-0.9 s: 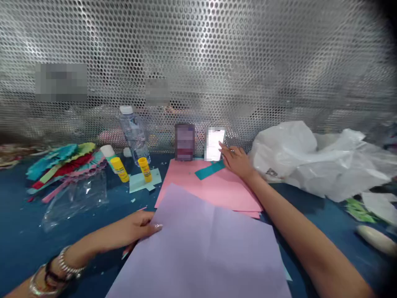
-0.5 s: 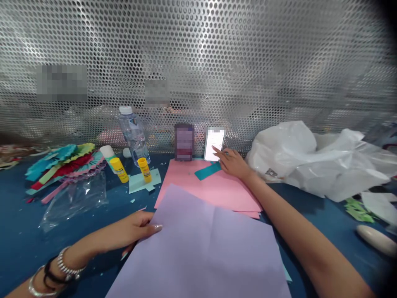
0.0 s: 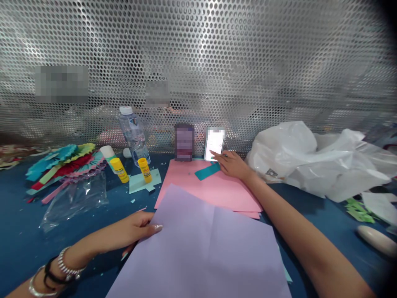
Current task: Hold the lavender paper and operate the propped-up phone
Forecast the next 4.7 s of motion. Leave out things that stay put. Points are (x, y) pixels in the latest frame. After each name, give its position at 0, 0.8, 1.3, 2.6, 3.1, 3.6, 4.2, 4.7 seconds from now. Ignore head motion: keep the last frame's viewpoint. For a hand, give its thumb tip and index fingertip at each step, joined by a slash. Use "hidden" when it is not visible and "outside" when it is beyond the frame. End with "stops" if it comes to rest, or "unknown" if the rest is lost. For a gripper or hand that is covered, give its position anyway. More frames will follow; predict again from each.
right hand: (219, 164)/(211, 157) (224, 164)/(213, 160) (224, 162)/(215, 158) (223, 163)/(214, 158) (224, 163)/(215, 157) (223, 163)/(214, 157) (225, 160)/(216, 150) (225, 160)/(217, 150)

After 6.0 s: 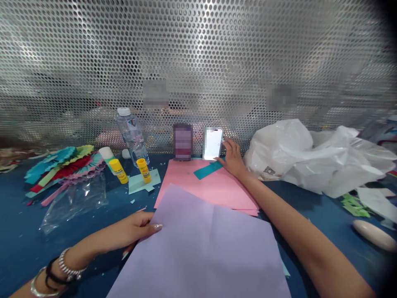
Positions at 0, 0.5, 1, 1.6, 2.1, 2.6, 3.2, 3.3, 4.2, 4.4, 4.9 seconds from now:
right hand: (216, 157)/(222, 140) (216, 155)/(223, 139) (210, 155)/(218, 137) (225, 158)/(211, 153) (222, 158)/(208, 153) (226, 155)/(214, 145) (223, 157)/(208, 155) (223, 157)/(209, 154) (227, 156)/(216, 143) stops

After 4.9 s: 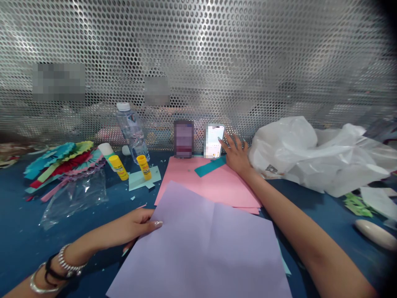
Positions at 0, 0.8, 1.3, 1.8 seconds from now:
right hand: (229, 152)/(220, 140) (219, 156)/(206, 152) stops

